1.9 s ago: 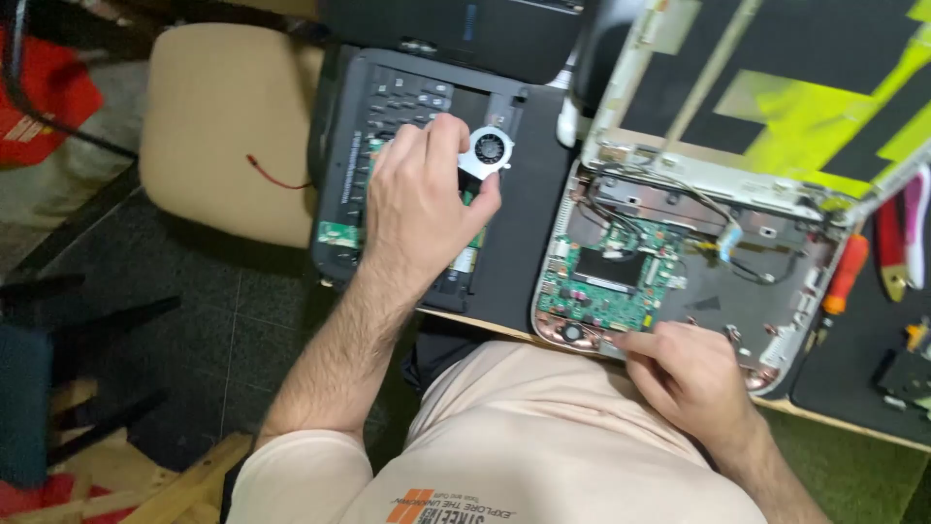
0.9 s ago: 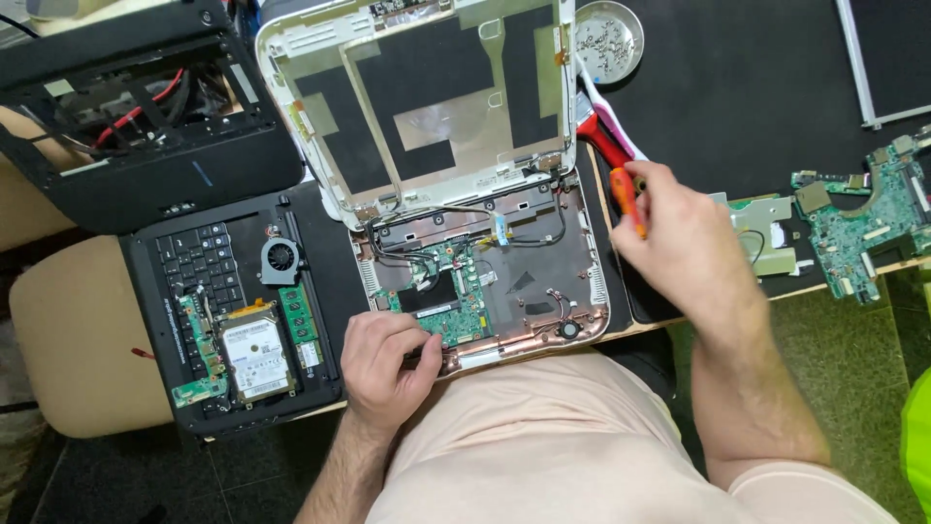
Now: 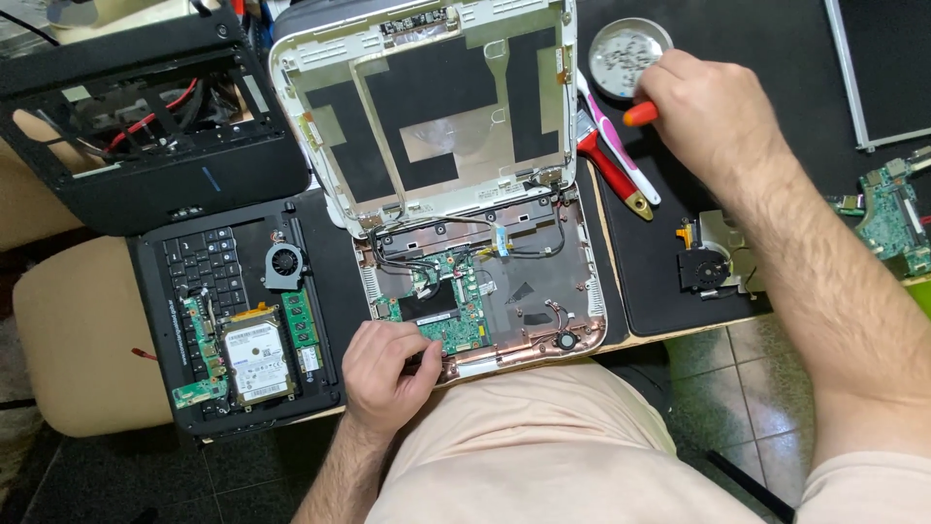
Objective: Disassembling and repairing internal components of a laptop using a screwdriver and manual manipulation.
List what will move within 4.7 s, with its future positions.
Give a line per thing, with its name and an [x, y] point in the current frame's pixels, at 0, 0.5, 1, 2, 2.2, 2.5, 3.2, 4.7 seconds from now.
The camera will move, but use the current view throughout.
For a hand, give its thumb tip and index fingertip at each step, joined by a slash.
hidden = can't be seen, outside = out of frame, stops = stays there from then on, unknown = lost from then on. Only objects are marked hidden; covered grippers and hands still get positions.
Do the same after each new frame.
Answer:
orange-handled screwdriver: [643, 114] [674, 276] [642, 300] [653, 301] [680, 277] [756, 266] [714, 218] [710, 221]
round metal dish of screws: [630, 58] [651, 200] [628, 240] stops
left hand: [439, 338]/[428, 347] [436, 341]/[426, 351] [432, 343]/[424, 354] [431, 343]/[424, 353] [430, 343]/[423, 355] [427, 344]/[420, 354] [426, 344]/[417, 354] [419, 344]/[409, 353]
right hand: [658, 101]/[650, 98] [669, 245]/[672, 241] [663, 288]/[649, 282] [659, 299]/[651, 277] [659, 290]/[669, 271] [761, 264]/[730, 248] [688, 219]/[720, 200] [672, 226]/[701, 218]

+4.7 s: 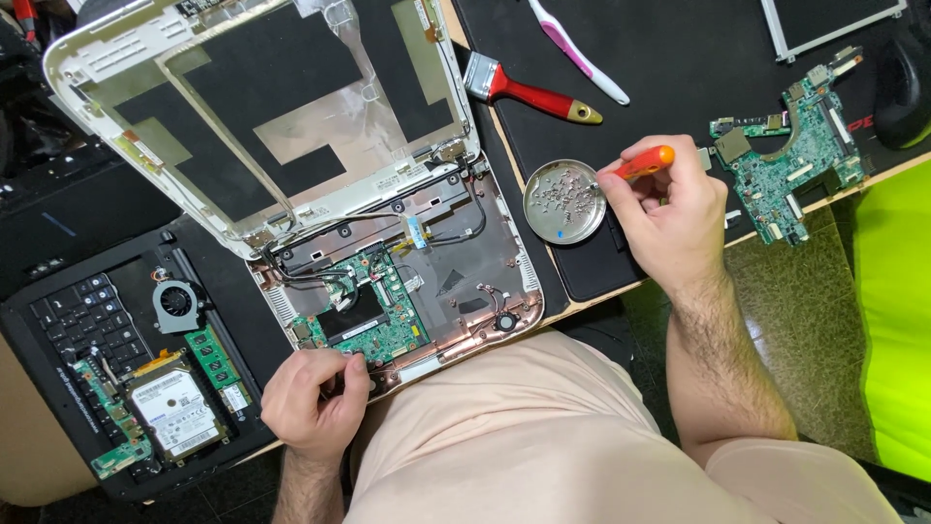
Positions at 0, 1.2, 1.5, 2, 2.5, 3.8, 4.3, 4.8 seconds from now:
orange-handled screwdriver: [637, 166] [664, 169] [667, 171] [500, 270] [446, 292] [447, 305] stops
left hand: [356, 353]/[349, 364] [358, 352]/[352, 365] [357, 353]/[351, 366] [390, 358]/[376, 352] [384, 351]/[376, 346] [391, 355]/[378, 353] stops
right hand: [604, 174]/[632, 161] [638, 167]/[663, 160] [653, 167]/[663, 163] [480, 284]/[500, 257] [428, 309]/[442, 282] [427, 325]/[441, 295] stops

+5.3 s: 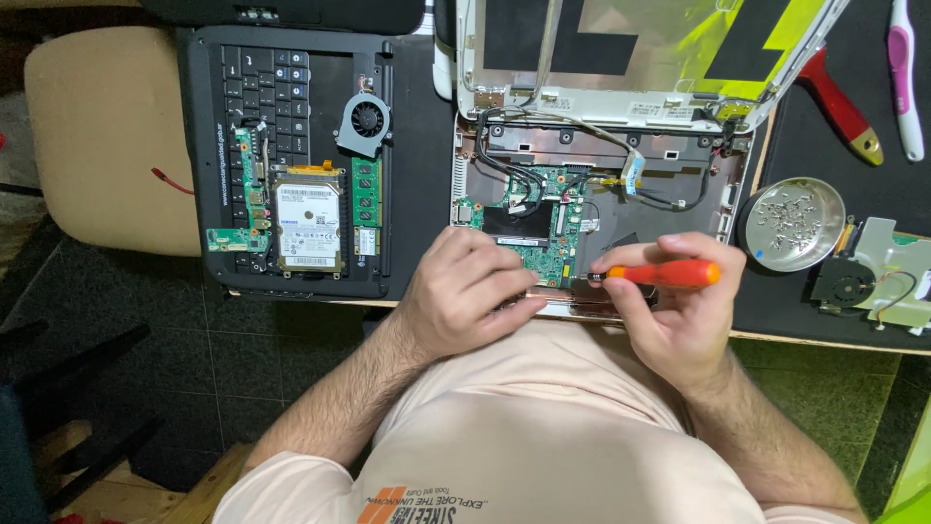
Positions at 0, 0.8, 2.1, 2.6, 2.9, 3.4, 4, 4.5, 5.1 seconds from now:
orange-handled screwdriver: [658, 274] [606, 291] [571, 304] [569, 307] [573, 302] [569, 308] [575, 305] stops
left hand: [546, 298]/[532, 278] [553, 324]/[543, 291] [556, 340]/[548, 295] [557, 339]/[543, 297] [559, 340]/[549, 294] [558, 340]/[540, 298] [560, 338]/[547, 294] [562, 337]/[539, 299] [560, 337]/[540, 297]
right hand: [614, 280]/[667, 251] [565, 283]/[598, 255] [564, 297]/[566, 305] [557, 311]/[555, 320] [558, 301]/[566, 313] [564, 307]/[557, 314] [563, 306]/[560, 313] [562, 303]/[564, 308] [558, 301]/[569, 305]

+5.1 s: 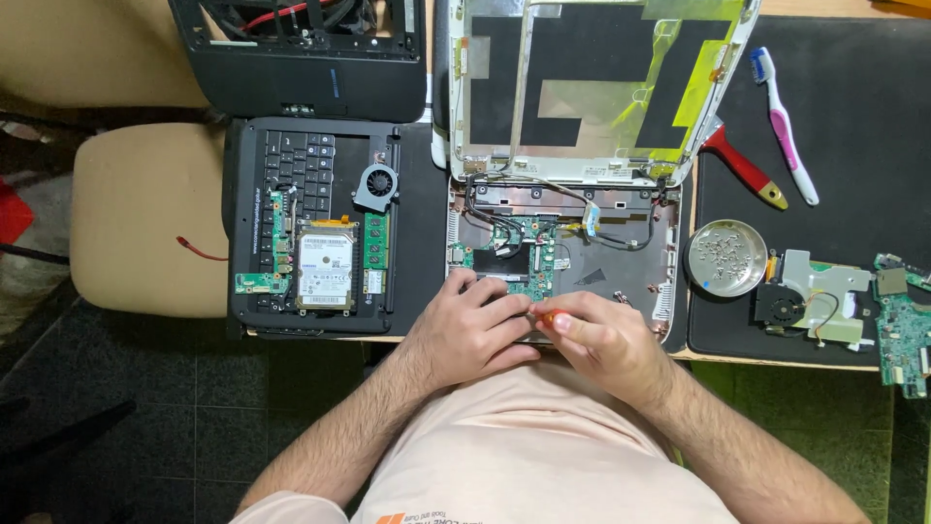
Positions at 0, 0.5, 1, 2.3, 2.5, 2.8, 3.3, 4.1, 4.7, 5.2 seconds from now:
orange-handled screwdriver: [553, 319] [607, 317] [802, 304] [714, 266] [612, 266] [589, 274] [582, 276] [530, 288] [486, 301] [485, 301]
left hand: [544, 356]/[526, 326] [524, 329]/[524, 323] [508, 284]/[494, 296] [493, 298]/[485, 304] [525, 302]/[507, 289] [527, 301]/[517, 292] [524, 296]/[521, 296] [465, 312]/[464, 312] [455, 326]/[450, 318] [455, 326]/[448, 320]
right hand: [541, 325]/[548, 320] [576, 321]/[623, 297] [771, 297]/[852, 322] [688, 267]/[771, 258] [594, 276]/[659, 254] [572, 285]/[634, 262] [563, 289]/[625, 266] [518, 304]/[561, 270] [481, 314]/[500, 287] [480, 314]/[498, 287]

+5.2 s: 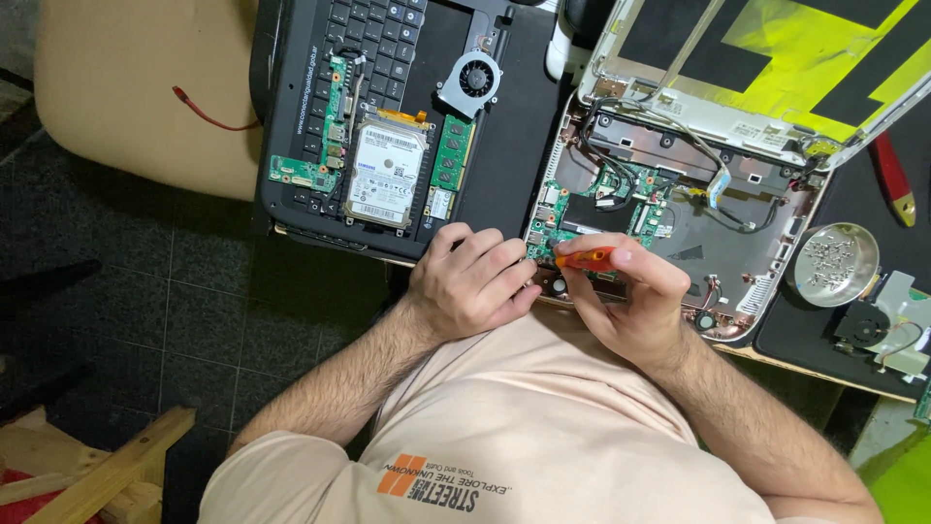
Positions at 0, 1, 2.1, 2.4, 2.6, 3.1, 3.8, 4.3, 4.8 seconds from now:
orange-handled screwdriver: [585, 259] [587, 257] [558, 272] [554, 272] [557, 272] [550, 267] [555, 265] [559, 264] [553, 275]
right hand: [565, 270]/[620, 250] [567, 269]/[622, 250] [552, 277]/[567, 279] [556, 281]/[545, 280] [554, 285]/[542, 280] [545, 283]/[535, 274] [549, 275]/[547, 268] [545, 283]/[548, 269] [549, 286]/[541, 282]

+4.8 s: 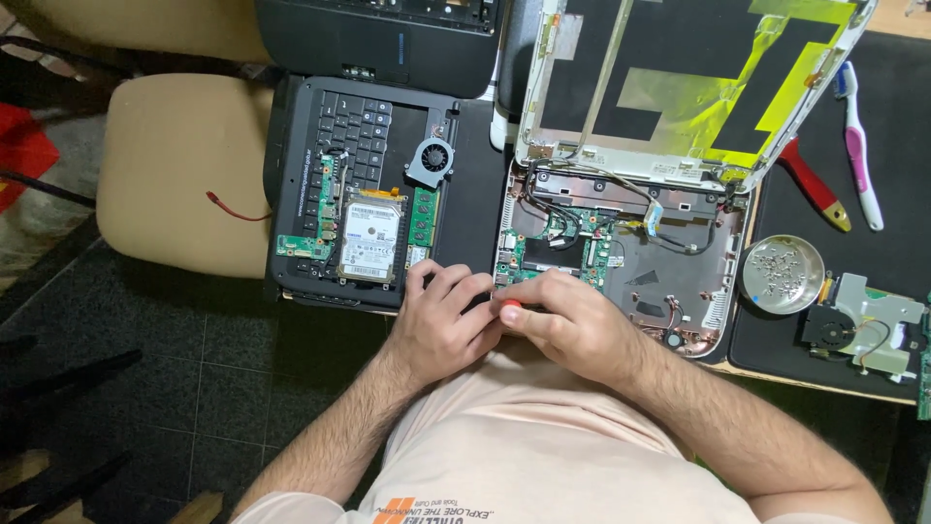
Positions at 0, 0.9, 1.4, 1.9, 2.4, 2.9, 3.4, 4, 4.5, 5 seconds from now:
orange-handled screwdriver: [511, 306] [519, 303] [515, 303] [515, 303] [564, 301] [614, 296] [608, 295] [604, 296] [607, 294] [726, 312]
left hand: [509, 314]/[495, 310] [507, 313]/[503, 305] [507, 313]/[500, 307] [508, 314]/[501, 306] [515, 311]/[506, 312] [540, 288]/[531, 276] [545, 289]/[530, 274] [546, 290]/[529, 278] [548, 292]/[530, 280] [532, 292]/[505, 313]
right hand: [511, 317]/[497, 312] [512, 318]/[509, 308] [512, 316]/[502, 308] [516, 312]/[512, 306] [546, 313]/[564, 293] [598, 314]/[633, 276] [598, 316]/[625, 277] [593, 316]/[615, 280] [594, 317]/[620, 273] [727, 330]/[750, 281]

